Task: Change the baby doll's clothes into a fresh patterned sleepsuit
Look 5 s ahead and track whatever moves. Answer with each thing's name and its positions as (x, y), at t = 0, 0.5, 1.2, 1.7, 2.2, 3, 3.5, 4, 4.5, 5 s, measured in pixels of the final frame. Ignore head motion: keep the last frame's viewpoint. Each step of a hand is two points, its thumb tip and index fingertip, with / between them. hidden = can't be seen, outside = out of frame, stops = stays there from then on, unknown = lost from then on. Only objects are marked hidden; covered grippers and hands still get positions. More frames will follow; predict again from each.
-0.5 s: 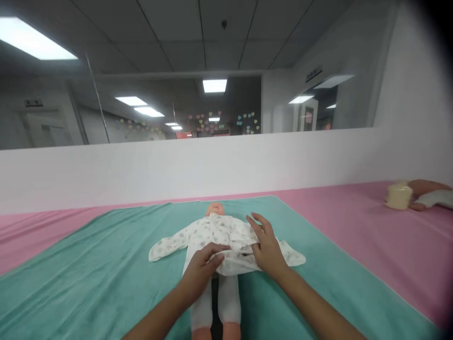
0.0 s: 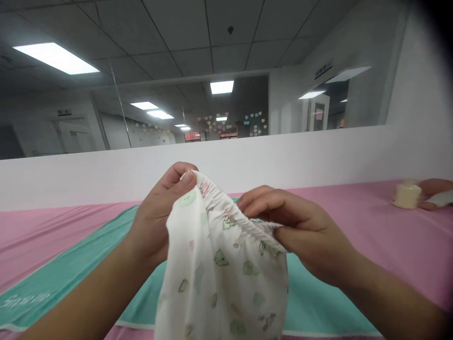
white patterned baby pants: (223, 269) (210, 305) (211, 277) (229, 261) (220, 264) (218, 266) (221, 264) (217, 262) (223, 264) (221, 258)
left hand: (194, 171)/(193, 180) (190, 250)/(184, 258) (201, 230)/(204, 235) (228, 225)/(235, 226) (226, 237)/(234, 240) (223, 230)/(232, 232) (224, 251)/(233, 244) (220, 234)/(229, 233) (225, 258)/(229, 254) (218, 241)/(223, 229)
right hand: (273, 233)/(251, 215) (248, 258)/(256, 270) (224, 242)/(232, 253) (241, 223)/(235, 224) unknown

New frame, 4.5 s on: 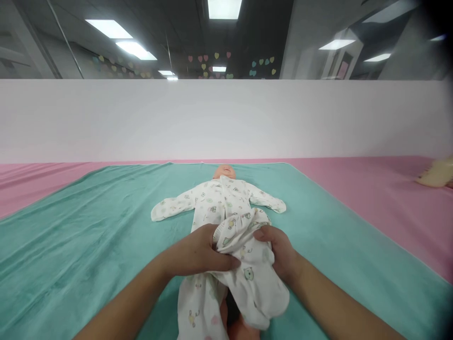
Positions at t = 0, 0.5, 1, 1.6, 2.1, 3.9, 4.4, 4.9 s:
white patterned baby pants: (234, 274) (230, 269) (225, 265) (235, 263) (235, 262) (220, 325) outside (261, 305)
left hand: (238, 265)/(241, 253) (222, 233)/(231, 212) (229, 234)/(236, 218) (247, 282)/(246, 259) (233, 253)/(239, 252) (240, 286)/(245, 270) outside outside/(265, 310)
right hand: (255, 236)/(232, 228) (254, 255)/(223, 240) unknown

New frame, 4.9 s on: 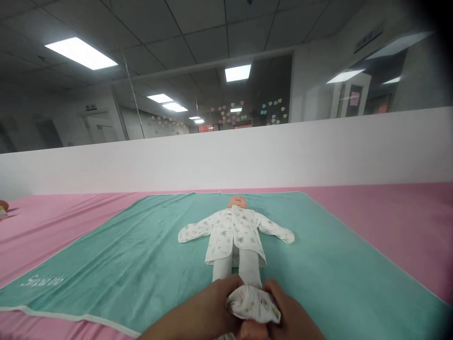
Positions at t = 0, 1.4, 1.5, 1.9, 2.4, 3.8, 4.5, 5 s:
white patterned baby pants: (252, 306) (220, 292) (218, 283) (219, 286) (217, 284) (211, 291) (223, 290) (223, 287)
left hand: (250, 326)/(252, 304) (226, 242)/(219, 248) (224, 247)/(222, 253) (218, 270)/(223, 269) (219, 268)/(220, 272) (218, 247)/(219, 252) (216, 254)/(216, 253) (220, 258)/(224, 255)

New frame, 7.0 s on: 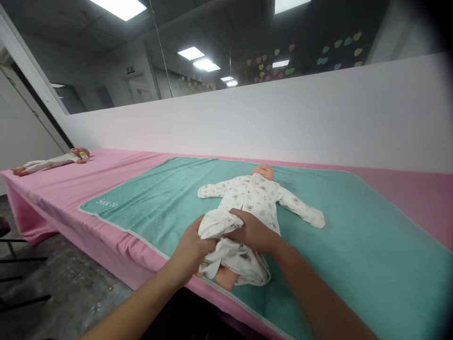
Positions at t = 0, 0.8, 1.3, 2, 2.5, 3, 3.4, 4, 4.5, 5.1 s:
white patterned baby pants: (230, 253) (202, 271) (214, 261) (222, 256) (230, 250) (230, 250) (230, 250) (230, 250) (230, 250) (234, 256)
white patterned baby shirt: (253, 198) (253, 198) (253, 198) (253, 198) (252, 189) (247, 190) (246, 191) (239, 183) stops
baby doll: (250, 209) (250, 209) (250, 209) (250, 209) (250, 209) (250, 209) (250, 209) (246, 201) (243, 197) (240, 196)
left hand: (221, 241)/(223, 217) (197, 253)/(199, 250) (202, 246)/(208, 235) (197, 244)/(206, 227) (229, 216)/(239, 196) unknown
right hand: (224, 235)/(224, 227) (216, 250)/(206, 237) (216, 239)/(209, 225) (222, 242)/(213, 224) (238, 203)/(234, 205) (265, 197)/(257, 191) (300, 195)/(295, 187) (265, 193)/(268, 203) (259, 194)/(259, 192) (239, 211)/(244, 209)

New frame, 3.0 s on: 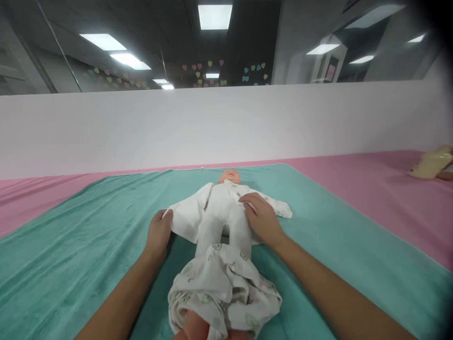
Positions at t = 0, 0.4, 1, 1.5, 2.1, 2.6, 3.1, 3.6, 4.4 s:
white patterned baby pants: (224, 286) (224, 286) (224, 286) (224, 286) (232, 291) (234, 302) (231, 283) (228, 284) (229, 274)
right hand: (249, 206)/(239, 202) (278, 195)/(271, 189) (247, 202)/(250, 210) (243, 206)/(238, 202) (228, 233)/(233, 229) (229, 230)/(231, 231) (226, 239)/(234, 247) (228, 245)/(222, 233) (242, 220)/(232, 208)

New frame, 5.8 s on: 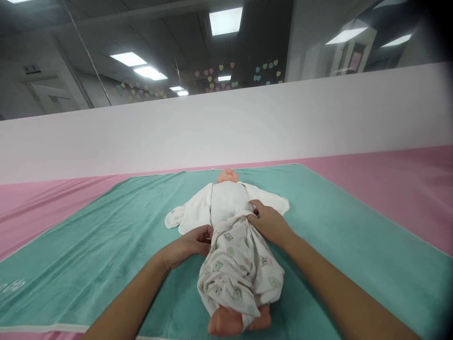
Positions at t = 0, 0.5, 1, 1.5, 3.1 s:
white patterned baby pants: (239, 264) (239, 264) (241, 264) (243, 263) (245, 254)
left hand: (212, 252)/(213, 243) (214, 245)/(211, 240) (220, 247)/(214, 236) (216, 245)/(212, 240) (210, 239)/(211, 232)
right hand: (251, 215)/(249, 205) (251, 214)/(249, 205) (253, 214)/(248, 205) (257, 218)/(249, 205) (250, 211)/(243, 214)

